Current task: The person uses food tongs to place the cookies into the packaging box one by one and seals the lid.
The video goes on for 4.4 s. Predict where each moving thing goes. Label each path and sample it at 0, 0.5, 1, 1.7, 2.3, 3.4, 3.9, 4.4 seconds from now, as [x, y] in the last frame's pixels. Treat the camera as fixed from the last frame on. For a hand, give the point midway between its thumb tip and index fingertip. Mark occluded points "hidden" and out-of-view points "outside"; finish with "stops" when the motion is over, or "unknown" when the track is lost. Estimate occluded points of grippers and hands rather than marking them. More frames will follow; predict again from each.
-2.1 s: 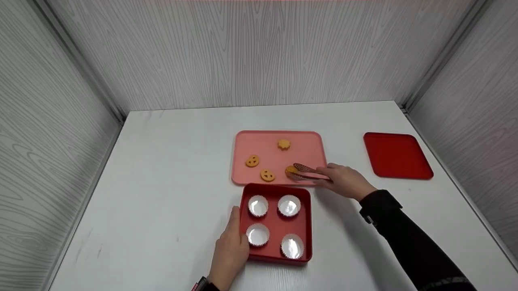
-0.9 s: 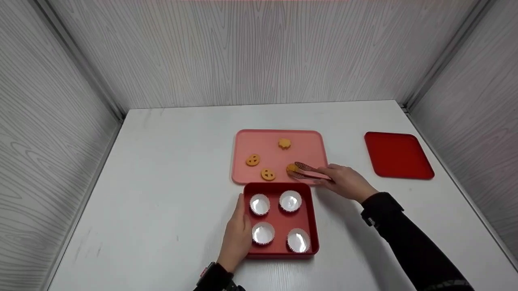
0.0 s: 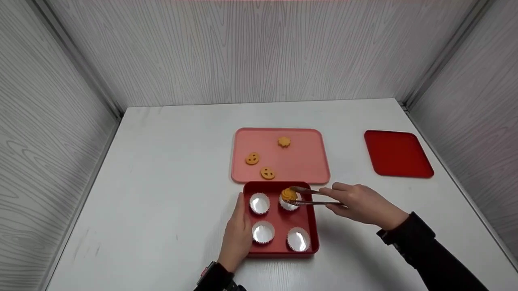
metal food tongs: [316, 197] [314, 198] [314, 197] [311, 174] [309, 158] [299, 150] [300, 148] [304, 148]
right hand: [320, 197] [317, 197] [316, 195] [314, 176] [310, 160] [300, 149] [300, 147] [307, 148]

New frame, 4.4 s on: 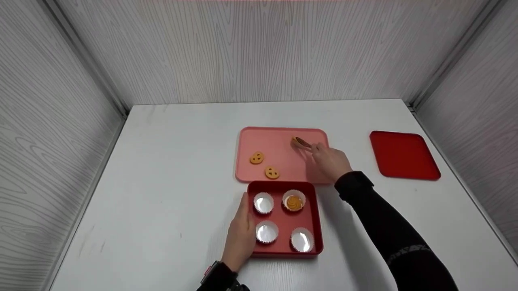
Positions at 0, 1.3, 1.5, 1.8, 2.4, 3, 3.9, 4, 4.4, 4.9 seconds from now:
metal food tongs: [309, 148] [307, 167] [298, 180] [290, 197] [287, 202] [286, 202] [288, 201] [288, 200] [291, 193] [297, 174]
flower-shaped cookie: [295, 141] [284, 156] [273, 172] [267, 192] [265, 200] stops
right hand: [312, 148] [312, 172] [306, 184] [300, 198] [294, 199] [292, 199] [294, 196] [295, 196] [299, 191] [302, 175]

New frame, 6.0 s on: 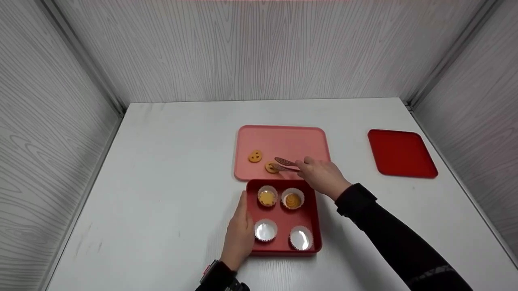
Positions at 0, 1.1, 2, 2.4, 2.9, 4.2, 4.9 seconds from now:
metal food tongs: [295, 167] [294, 166] [296, 162] [300, 160] [301, 160] [306, 172] [314, 203]
chocolate chip cookie: [272, 167] [274, 166] [277, 164] [280, 161] [281, 161] [287, 168] [295, 204]
right hand: [295, 168] [293, 166] [295, 162] [297, 159] [300, 159] [309, 173] [321, 201]

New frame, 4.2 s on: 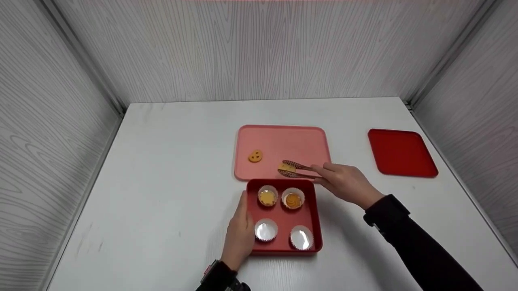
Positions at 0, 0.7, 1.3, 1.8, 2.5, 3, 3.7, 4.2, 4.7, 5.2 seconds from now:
metal food tongs: [306, 171] [314, 203] [319, 221] [318, 223] [321, 221] [322, 221] [320, 226] [319, 230] [317, 229] [317, 226]
chocolate chip cookie: [287, 168] [294, 203] [300, 226] [301, 228] stops
white paper cup: [301, 238] [301, 238] [301, 238] [301, 240] [296, 242] [296, 242] [296, 244] [295, 245] stops
right hand: [309, 173] [322, 201] [324, 216] [323, 219] [325, 218] [326, 217] [326, 220] [326, 224] [323, 224] [324, 220]

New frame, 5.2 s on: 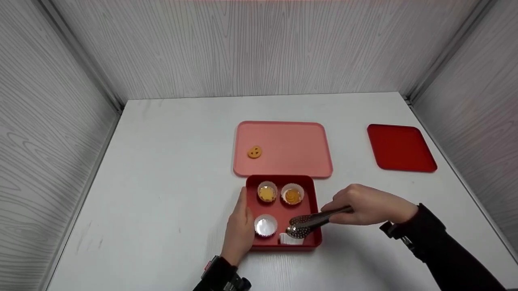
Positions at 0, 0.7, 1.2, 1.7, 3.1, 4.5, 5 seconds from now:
metal food tongs: [316, 221] [312, 223] [318, 217] [321, 211] [311, 209] [302, 223] [302, 215]
chocolate chip cookie: [300, 225] [300, 225] [300, 225] [300, 225] [301, 216] [286, 230] [287, 219]
white paper cup: [291, 238] [290, 226] [288, 230] [288, 230] [288, 230] [288, 230] [288, 220]
right hand: [324, 215] [317, 218] [323, 212] [327, 207] [322, 203] [316, 214] [315, 208]

